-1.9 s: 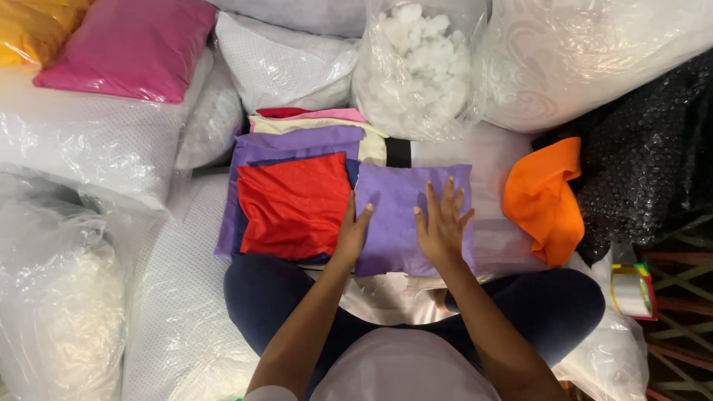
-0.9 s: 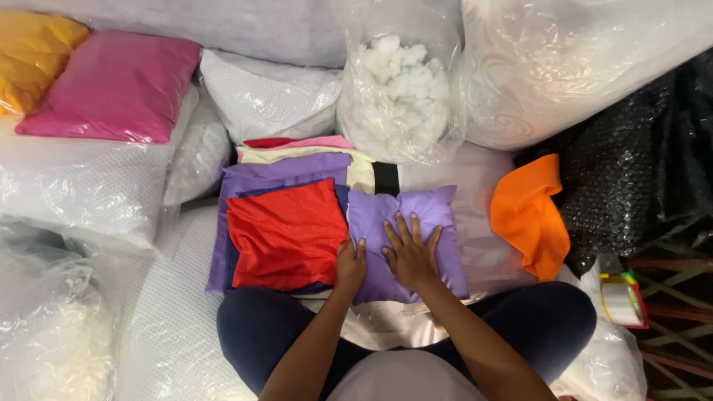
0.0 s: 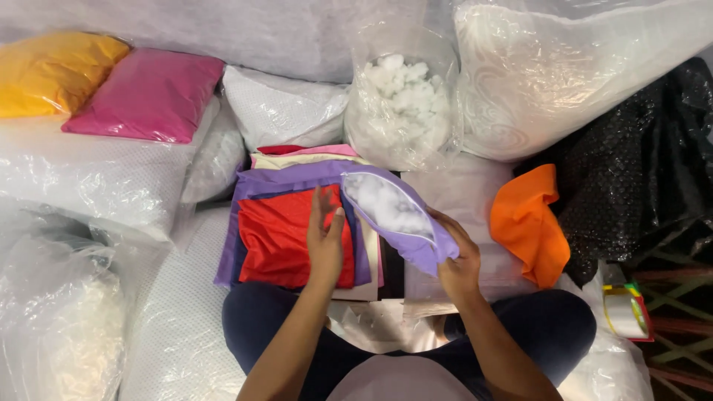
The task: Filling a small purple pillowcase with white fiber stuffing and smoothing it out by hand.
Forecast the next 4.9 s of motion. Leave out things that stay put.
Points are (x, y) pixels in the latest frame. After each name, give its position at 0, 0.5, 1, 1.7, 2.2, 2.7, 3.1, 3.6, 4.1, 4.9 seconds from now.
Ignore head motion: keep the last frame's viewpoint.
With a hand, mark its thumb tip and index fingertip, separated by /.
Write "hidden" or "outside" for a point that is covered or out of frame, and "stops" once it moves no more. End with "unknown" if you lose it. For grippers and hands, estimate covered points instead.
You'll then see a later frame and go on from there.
small purple pillowcase: (401, 221) (387, 229) (387, 230) (388, 229) (391, 231) (393, 232) (392, 234) (382, 234) (383, 232) (380, 215)
left hand: (343, 211)/(318, 188) (341, 214)/(329, 202) (339, 211)/(339, 207) (362, 241)/(356, 211) (371, 234)/(363, 229) (373, 244)/(372, 227) (372, 242)/(357, 232) (360, 232)/(356, 188) (342, 251)/(340, 210) (329, 197)/(329, 192)
right hand: (430, 242)/(429, 219) (440, 227)/(446, 219) (451, 222)/(454, 216) (402, 235)/(395, 216) (416, 241)/(422, 235) (416, 243)/(421, 234) (411, 249)/(411, 236) (403, 241)/(413, 192) (415, 219)/(430, 196) (418, 129)/(416, 119)

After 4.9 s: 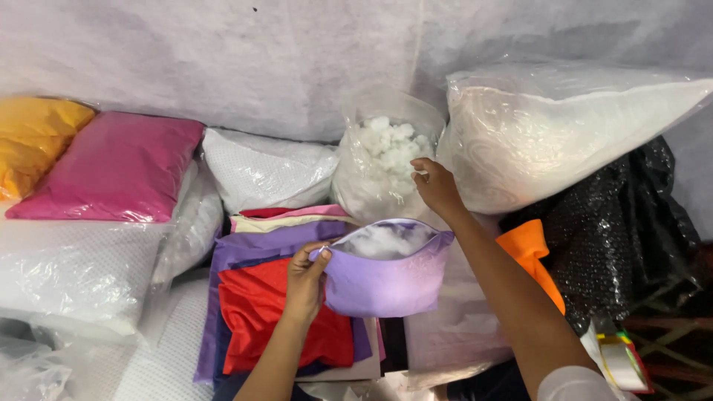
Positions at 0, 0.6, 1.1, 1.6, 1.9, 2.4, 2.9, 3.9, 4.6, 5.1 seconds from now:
handful of white fiber stuffing: hidden (408, 156) (378, 238) (363, 269) (362, 262) (363, 273) (360, 270) hidden hidden hidden
left hand: (330, 254)/(329, 248) (332, 259)/(332, 251) (339, 262)/(336, 252) (343, 263)/(346, 254) (341, 264)/(347, 256) (356, 278)/(356, 260) (343, 267)/(350, 255) (359, 299)/(355, 267) (351, 281)/(342, 256) (388, 269)/(390, 261)
right hand: (416, 175)/(412, 164) (402, 162)/(409, 153) (405, 242)/(394, 232) (378, 276)/(360, 273) (374, 264)/(372, 262) (381, 274)/(362, 264) (371, 278)/(355, 267) (423, 275)/(417, 243) (431, 284)/(426, 263) (435, 228)/(429, 211)

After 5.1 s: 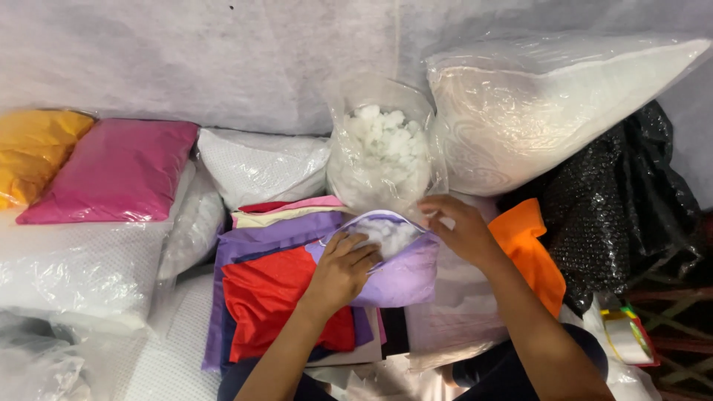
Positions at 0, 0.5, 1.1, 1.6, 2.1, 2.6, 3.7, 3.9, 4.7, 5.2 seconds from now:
small purple pillowcase: (382, 260) (379, 252) (378, 255) (377, 266) (374, 273) (376, 273) (373, 276) (373, 275) (378, 281) (391, 278)
small tuft of white fiber stuffing: hidden hidden (412, 154) (403, 247) hidden hidden hidden hidden hidden hidden
left hand: (380, 264)/(381, 256) (375, 267)/(376, 254) (374, 273)/(375, 261) (378, 287)/(376, 278) (381, 295)/(375, 287) (380, 300)/(370, 293) (348, 288)/(344, 273) (343, 287)/(340, 262) (346, 292)/(334, 275) (368, 301)/(367, 281)
right hand: (427, 222)/(419, 205) (398, 155)/(398, 139) (407, 160)/(410, 148) (419, 242)/(407, 230) (411, 261)/(398, 255) (414, 293)/(400, 260) (404, 286)/(395, 264) (405, 282)/(400, 266) (393, 291)/(389, 279) (396, 295)/(399, 290)

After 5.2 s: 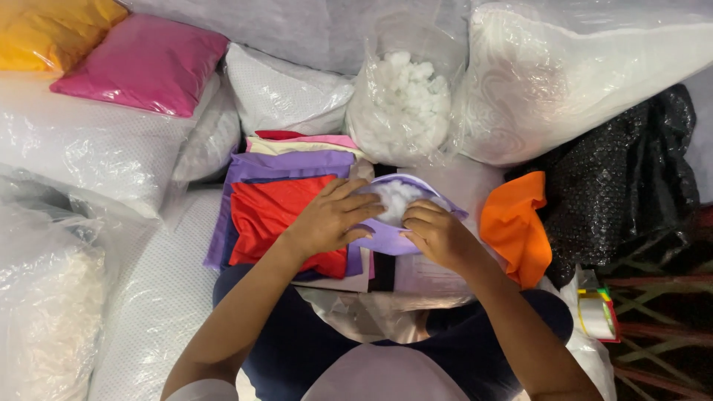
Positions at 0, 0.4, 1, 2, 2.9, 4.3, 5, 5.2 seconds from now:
small purple pillowcase: (399, 215) (394, 212) (379, 205) (385, 206) (387, 231) stops
left hand: (373, 233)/(375, 215) (376, 231)/(378, 207) (353, 210)/(344, 173) (332, 203)/(327, 189) (347, 217)/(338, 209) (362, 235)/(340, 210) (358, 236)/(340, 212) (352, 240)/(341, 214)
right hand: (401, 231)/(404, 228) (408, 227)/(410, 216) (411, 221)/(409, 207) (383, 245)/(382, 243) (423, 243)/(440, 237) (375, 242)/(380, 216) (377, 236)/(383, 211) (349, 236)/(348, 211)

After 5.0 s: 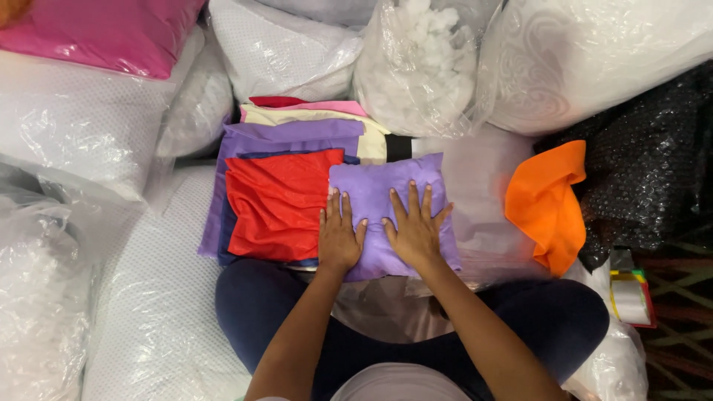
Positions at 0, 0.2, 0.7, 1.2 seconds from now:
left hand: (365, 223)/(344, 196) (358, 226)/(346, 197) (361, 225)/(352, 192) (353, 210)/(354, 185)
right hand: (386, 222)/(393, 194) (356, 225)/(355, 197) (362, 223)/(365, 198) (356, 210)/(356, 185)

